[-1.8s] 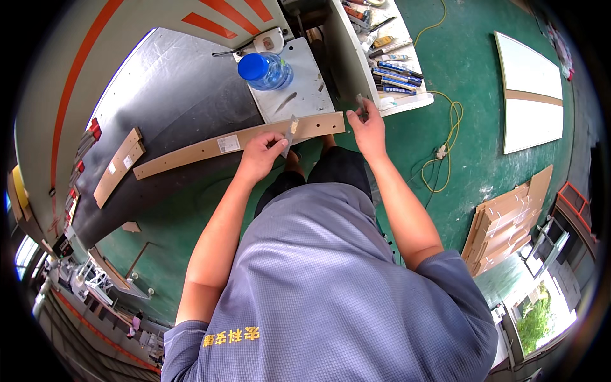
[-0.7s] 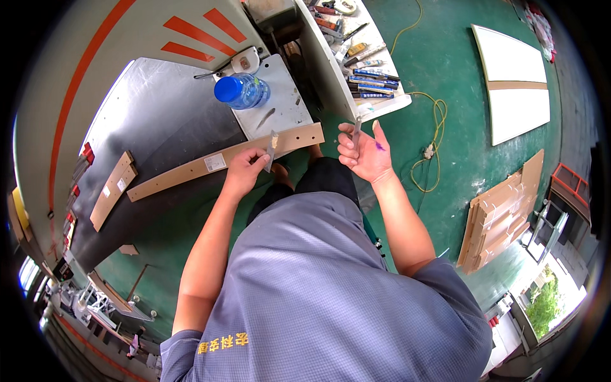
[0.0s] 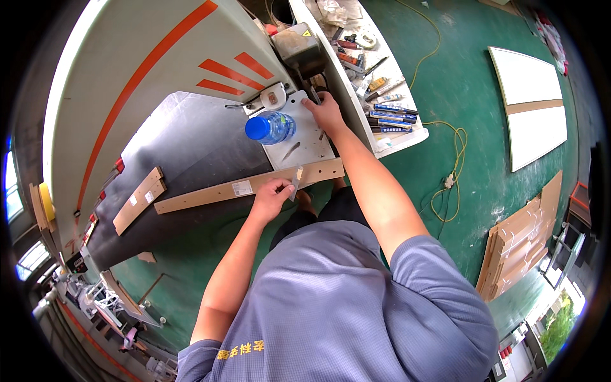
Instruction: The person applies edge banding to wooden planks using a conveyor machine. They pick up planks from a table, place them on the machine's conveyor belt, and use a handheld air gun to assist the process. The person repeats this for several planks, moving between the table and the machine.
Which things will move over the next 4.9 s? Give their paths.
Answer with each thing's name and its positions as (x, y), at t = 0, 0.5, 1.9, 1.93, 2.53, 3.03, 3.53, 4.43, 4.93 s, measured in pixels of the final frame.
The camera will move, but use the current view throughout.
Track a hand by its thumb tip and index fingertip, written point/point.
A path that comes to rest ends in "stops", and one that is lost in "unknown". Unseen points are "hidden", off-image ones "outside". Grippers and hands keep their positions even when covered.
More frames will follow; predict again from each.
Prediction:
long drilled wooden plank with label: (252, 185) (251, 187) (249, 187) (248, 186) (248, 185) (247, 184) (241, 182) (145, 213) (149, 200)
metal blade with taped handle: (297, 181) (297, 182) (290, 149) (291, 149) (296, 147) (296, 147) (296, 147) hidden hidden
small flat metal scraper: (315, 95) (319, 107) (340, 127) (335, 124) (340, 101) (295, 86) hidden hidden hidden
left hand: (292, 188)/(290, 188) (293, 190)/(292, 191) (276, 170)/(270, 159) (275, 173)/(268, 162) (259, 201)/(247, 189) (257, 204)/(244, 187) (238, 193)/(237, 175) (175, 271)/(169, 266) (171, 272)/(165, 267)
right hand: (302, 101)/(317, 96) (307, 113)/(323, 105) (344, 134)/(340, 138) (338, 129)/(336, 134) (344, 104)/(345, 102) (300, 88)/(308, 93) (370, 152)/(369, 148) (175, 208)/(168, 194) (172, 190)/(159, 182)

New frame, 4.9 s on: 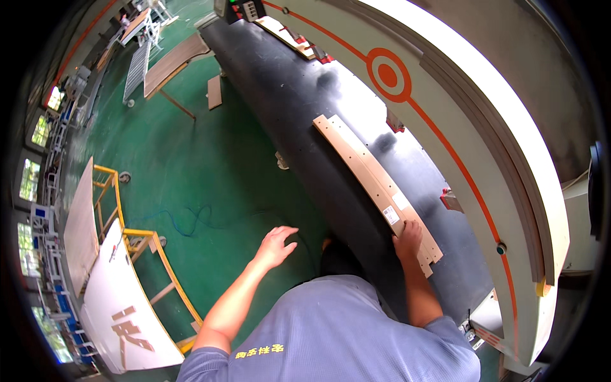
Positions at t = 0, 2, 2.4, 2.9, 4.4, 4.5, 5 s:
long drilled wooden plank with label: (370, 186) (143, 277) (108, 264) (93, 269) (130, 277) (135, 283) (136, 309)
long drilled wooden plank with label: (390, 189) (141, 283) (104, 269) (90, 274) hidden hidden hidden
left hand: (294, 245)/(295, 230) (184, 218)/(188, 244) (167, 243)/(163, 266) (146, 270)/(141, 286) (138, 266)/(143, 277) (140, 272)/(148, 280) (132, 303)/(145, 311)
right hand: (394, 236)/(405, 222) (130, 261)/(134, 278) (74, 264)/(67, 264) (61, 260)/(60, 259) (87, 243)/(92, 248) (103, 234)/(109, 236) (141, 203)/(145, 199)

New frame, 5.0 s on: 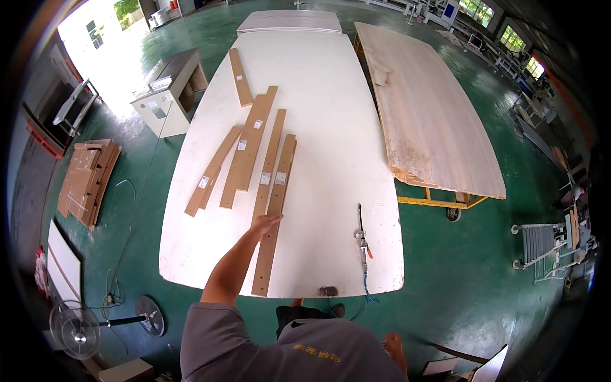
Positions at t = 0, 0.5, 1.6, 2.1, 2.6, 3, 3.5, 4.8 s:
long drilled wooden plank with label: (274, 210) (276, 166) hidden hidden hidden hidden hidden hidden
air gun with blue hose: (362, 241) (362, 241) (408, 321) outside outside outside outside outside
left hand: (283, 219)/(267, 218) (274, 202)/(278, 190) (399, 284)/(396, 288) (462, 361)/(453, 367) outside outside outside outside
right hand: (385, 335)/(387, 333) (364, 283)/(373, 273) (383, 334)/(388, 328) outside/(427, 379) outside outside outside outside

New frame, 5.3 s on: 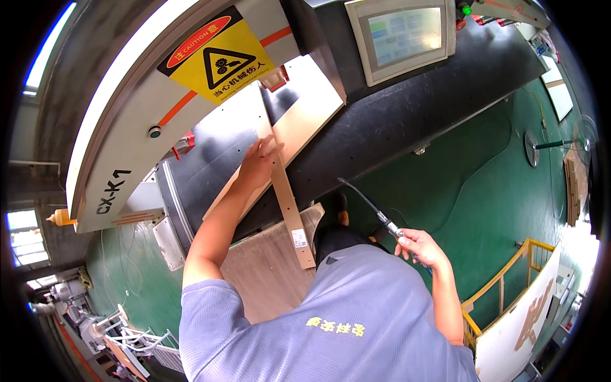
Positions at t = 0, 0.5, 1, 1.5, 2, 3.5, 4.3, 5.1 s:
air gun with blue hose: (387, 223) (416, 245) (416, 238) (388, 212) (382, 211) (387, 220) (405, 219) (467, 320)
narrow drilled wooden strip: (279, 177) (311, 160) (260, 128) (250, 131) hidden hidden hidden hidden
wide light wooden board: (286, 138) (286, 138) (286, 138) (272, 137) (253, 115) (253, 110) (342, 81) hidden
left hand: (270, 160)/(280, 147) (294, 161)/(297, 143) (271, 128)/(269, 116) (306, 139)/(280, 114) (270, 123)/(253, 98) (267, 109)/(260, 95) (245, 113)/(220, 103) (396, 192)/(396, 185)
right hand: (399, 239)/(396, 243) (426, 265)/(419, 262) (420, 252)/(413, 248) (394, 229)/(390, 232) (388, 227)/(387, 235) (393, 236)/(389, 233) (408, 238)/(401, 238) (463, 323)/(462, 314)

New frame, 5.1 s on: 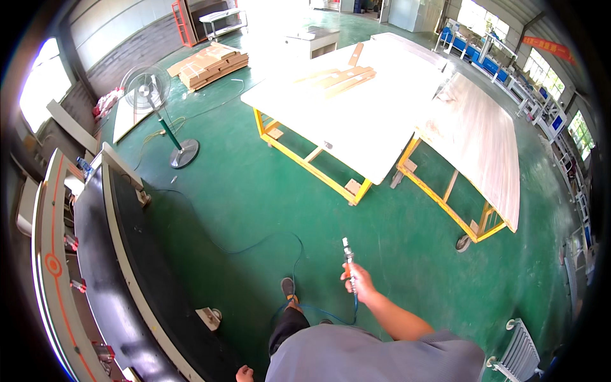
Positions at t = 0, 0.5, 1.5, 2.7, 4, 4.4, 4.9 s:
long drilled wooden plank with label: hidden hidden (346, 80) (351, 108) stops
air gun with blue hose: (348, 256) (350, 222) (381, 159) (369, 149) (359, 142) stops
left hand: (249, 368)/(244, 364) (246, 216)/(247, 215) (329, 111)/(324, 101) (319, 129)/(315, 121) (321, 117)/(317, 113) (326, 118)/(322, 111) (308, 114)/(308, 108)
right hand: (352, 263)/(343, 266) (359, 231)/(353, 238) (381, 162)/(375, 167) (371, 150)/(365, 156) (361, 143)/(357, 149) stops

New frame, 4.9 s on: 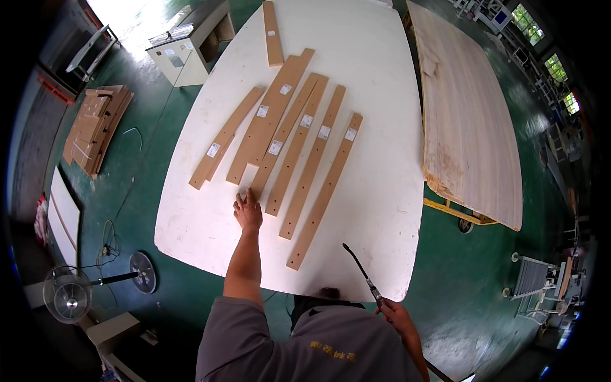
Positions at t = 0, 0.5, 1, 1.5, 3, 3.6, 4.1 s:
long drilled wooden plank with label: (327, 189) (327, 189) (327, 189) (327, 189) (327, 189) (332, 181) (331, 202)
long drilled wooden plank with label: (297, 145) (297, 145) (297, 144) (301, 146) (337, 202) (338, 200) (328, 214)
air gun with blue hose: (374, 290) (369, 291) (368, 291) (370, 294) (381, 287) (380, 294) (375, 325)
left hand: (257, 203)/(248, 190) (260, 201)/(249, 191) (276, 202)/(268, 193) (274, 213)/(268, 197) (253, 209)/(251, 202) (326, 233)/(318, 208) (321, 247)/(311, 221)
right hand: (381, 306)/(375, 303) (377, 307)/(372, 300) (376, 309)/(372, 300) (377, 310)/(373, 300) (386, 306)/(382, 299) (385, 309)/(381, 303) (381, 341)/(377, 334)

